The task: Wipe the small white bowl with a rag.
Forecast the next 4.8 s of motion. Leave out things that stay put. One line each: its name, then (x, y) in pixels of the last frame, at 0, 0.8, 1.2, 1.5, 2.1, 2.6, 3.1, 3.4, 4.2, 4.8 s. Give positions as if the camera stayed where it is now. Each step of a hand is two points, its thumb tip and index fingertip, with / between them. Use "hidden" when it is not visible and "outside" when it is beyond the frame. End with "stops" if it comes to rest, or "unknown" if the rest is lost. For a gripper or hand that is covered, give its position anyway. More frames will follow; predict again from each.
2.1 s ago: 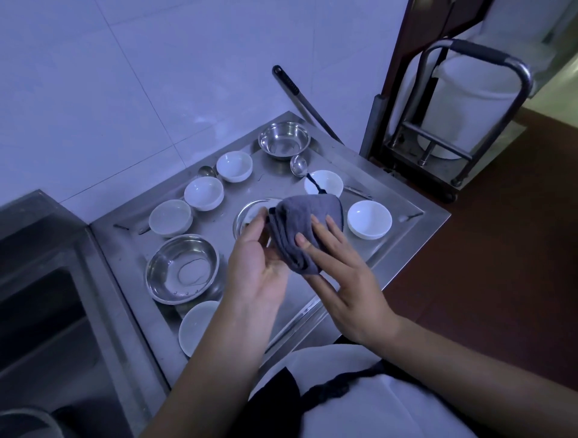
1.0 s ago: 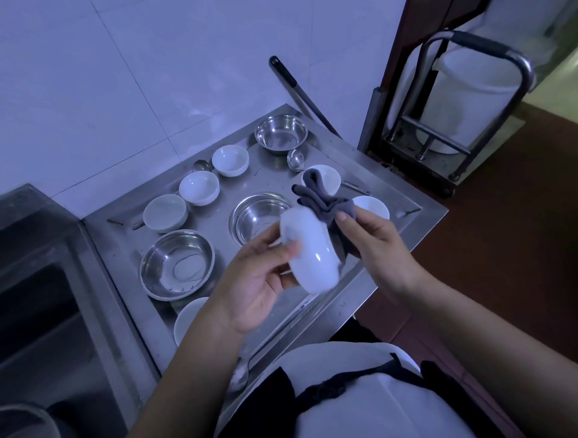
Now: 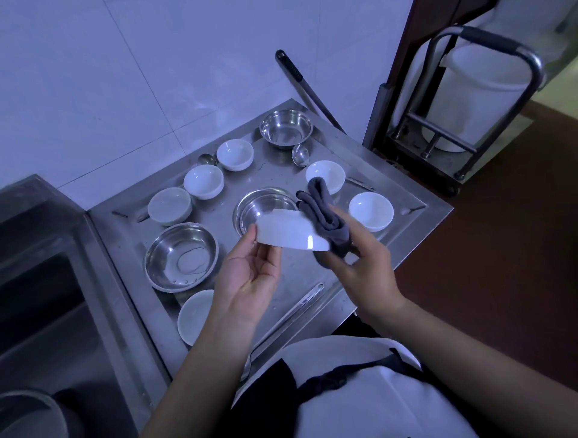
dark gray rag with yellow lining: (325, 219) (341, 266) (389, 206) (346, 218) (339, 228) (339, 223) (336, 214) (335, 201) (335, 192) (345, 201)
small white bowl: (292, 231) (311, 234) (309, 239) (314, 239) (304, 237) (312, 228) (317, 240) (319, 225) (315, 206) (324, 200)
left hand: (260, 224)/(273, 216) (299, 263)/(279, 212) (302, 268)/(284, 221) (306, 266)/(297, 222) (296, 263)/(281, 220) (305, 261)/(286, 206) (311, 270)/(307, 213) (298, 231)/(280, 178) (305, 248)/(298, 202) (322, 244)/(278, 192)
right hand: (323, 254)/(327, 209) (342, 233)/(340, 229) (409, 196)/(406, 192) (363, 209)/(360, 191) (368, 224)/(366, 218) (336, 234)/(342, 210) (336, 230)/(338, 217) (342, 211)/(344, 198) (341, 197)/(344, 183) (341, 209)/(346, 198)

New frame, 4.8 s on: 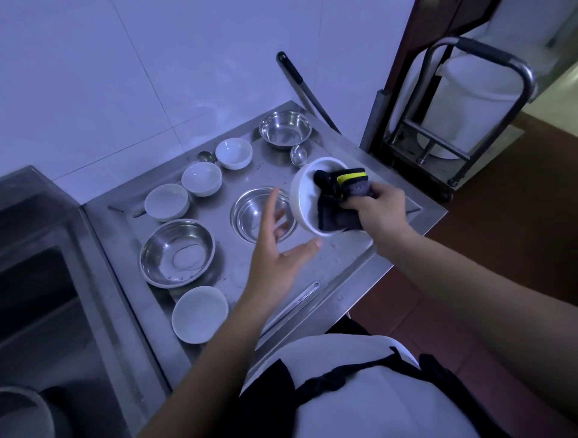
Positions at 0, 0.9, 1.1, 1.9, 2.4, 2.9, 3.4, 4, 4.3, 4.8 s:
dark gray rag with yellow lining: (343, 199) (366, 118) (364, 111) (308, 123) (298, 181) (325, 234) (365, 291) (415, 327) (426, 319) (444, 287)
small white bowl: (323, 197) (336, 129) (322, 119) (299, 140) (285, 165) (307, 195) (283, 222) (311, 246) (308, 247) (306, 245)
left hand: (321, 239)/(279, 187) (326, 179)/(290, 121) (313, 165)/(281, 105) (300, 179)/(276, 111) (279, 186)/(256, 141) (292, 217)/(282, 175) (265, 241)/(258, 223) (297, 257)/(295, 254) (294, 256)/(291, 251) (402, 292)/(392, 275)
right hand: (340, 206)/(344, 195) (371, 125)/(373, 110) (365, 117)/(365, 108) (334, 145)/(310, 117) (315, 191)/(278, 180) (353, 227)/(309, 230) (372, 299)/(366, 269) (426, 338)/(430, 309) (434, 331)/(442, 301) (450, 302)/(467, 276)

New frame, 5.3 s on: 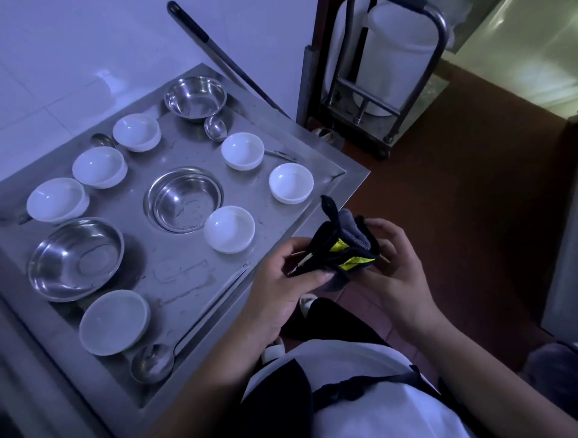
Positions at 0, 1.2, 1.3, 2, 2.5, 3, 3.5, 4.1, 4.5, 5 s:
dark gray rag with yellow lining: (343, 248) (283, 201) (280, 219) (268, 262) (239, 253) (226, 269) (228, 236) (248, 161) (259, 103) outside
small white bowl: (115, 322) (115, 322) (115, 322) (115, 322) (122, 320) (141, 315) (148, 259) (202, 121) (228, 25) outside
left hand: (329, 274)/(325, 246) (285, 232)/(273, 219) (279, 235)/(273, 228) (248, 272)/(260, 263) (96, 342)/(85, 329) (89, 327)/(99, 302) (104, 282)/(83, 255) (201, 133)/(159, 86) (250, 51)/outside outside
right hand: (347, 274)/(363, 227) (289, 178)/(283, 177) (289, 200)/(286, 199) (278, 258)/(258, 250) (242, 248)/(237, 241) (236, 258)/(231, 251) (239, 218)/(231, 212) (261, 135)/(254, 136) (278, 57)/(270, 59) outside

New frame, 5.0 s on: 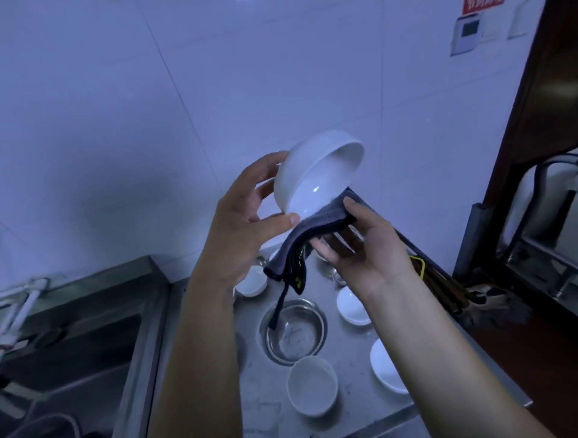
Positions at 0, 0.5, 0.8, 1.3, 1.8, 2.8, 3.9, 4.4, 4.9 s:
dark gray rag with yellow lining: (310, 237) (304, 238) (331, 210) (310, 183) (321, 204) (311, 209) (310, 223) (314, 236) (331, 224)
small white bowl: (319, 175) (296, 179) (285, 177) (297, 168) (309, 180) (294, 235) (299, 242) (298, 244) (280, 247)
left hand: (299, 223)/(291, 159) (288, 228)/(262, 165) (280, 220)/(246, 170) (302, 212)/(269, 166) (304, 219)/(282, 171) (279, 249)/(290, 190) (281, 267)/(272, 225) (296, 267)/(270, 239) (268, 271)/(248, 239)
right hand: (337, 202)/(333, 203) (328, 205)/(327, 206) (336, 196)/(335, 187) (315, 187)/(307, 191) (312, 210)/(322, 195) (319, 214)/(308, 195) (321, 224)/(317, 209) (320, 237)/(327, 222) (345, 223)/(322, 205)

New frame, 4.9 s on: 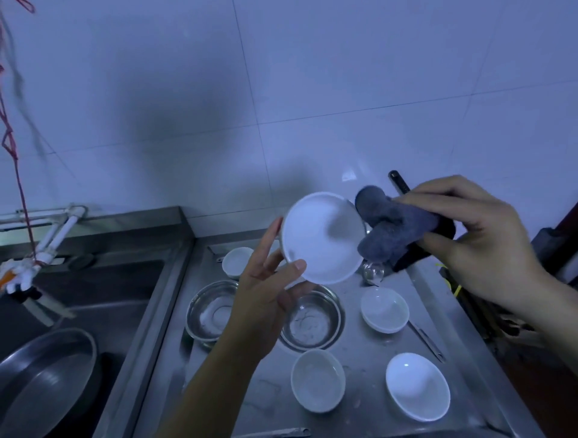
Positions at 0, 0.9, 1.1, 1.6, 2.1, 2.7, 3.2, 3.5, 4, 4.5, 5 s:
dark gray rag with yellow lining: (397, 229) (336, 252) (334, 246) (335, 284) (363, 314) (363, 277) (393, 357) (408, 397) (461, 357) (389, 345) (339, 314)
small white bowl: (322, 238) (328, 244) (329, 245) (315, 270) (309, 285) (343, 328) (365, 309) (397, 328) (417, 337) (348, 335) (340, 336)
left hand: (306, 267)/(289, 222) (318, 259)/(302, 218) (323, 268)/(306, 217) (309, 292)/(293, 250) (299, 301)/(283, 266) (325, 342)/(325, 295) (306, 311)/(302, 289) (375, 385)/(379, 373) (357, 348)/(380, 353) (387, 400)/(396, 341) (364, 385)/(371, 340)
right hand: (415, 232)/(394, 204) (349, 262)/(318, 236) (362, 264)/(314, 276) (362, 292)/(329, 268) (380, 325)/(378, 306) (370, 289)/(361, 281) (381, 313)/(386, 313) (410, 336)/(403, 314) (452, 353)/(459, 353) (392, 385)/(398, 342) (356, 351)/(341, 311)

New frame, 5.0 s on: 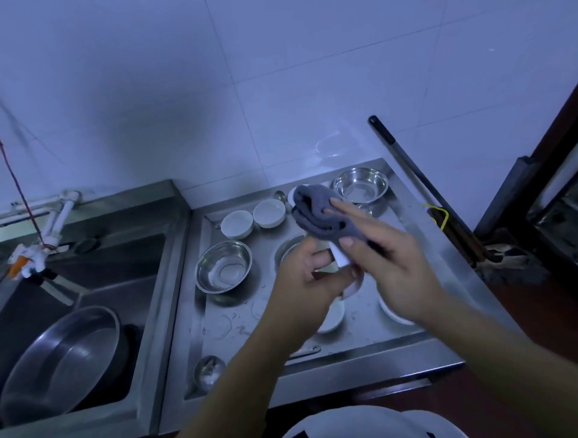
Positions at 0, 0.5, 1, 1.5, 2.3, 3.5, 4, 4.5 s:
dark gray rag with yellow lining: (322, 215) (336, 183) (349, 185) (336, 228) (383, 244) (368, 147) (323, 203) (302, 282)
small white bowl: (325, 235) (330, 252) (298, 206) (293, 206) (330, 243) (323, 188) (306, 213) (281, 265)
left hand: (349, 271)/(351, 234) (303, 254)/(317, 214) (269, 208)/(282, 186) (319, 226)/(311, 196) (337, 272)/(369, 231) (308, 219)/(299, 178) (304, 235)/(289, 205) (282, 286)/(266, 249)
right hand: (338, 240)/(324, 213) (364, 197)/(339, 200) (361, 204)/(344, 182) (334, 246)/(327, 221) (391, 206)/(378, 210) (372, 178)/(359, 163) (313, 228)/(293, 216) (296, 285)/(287, 288)

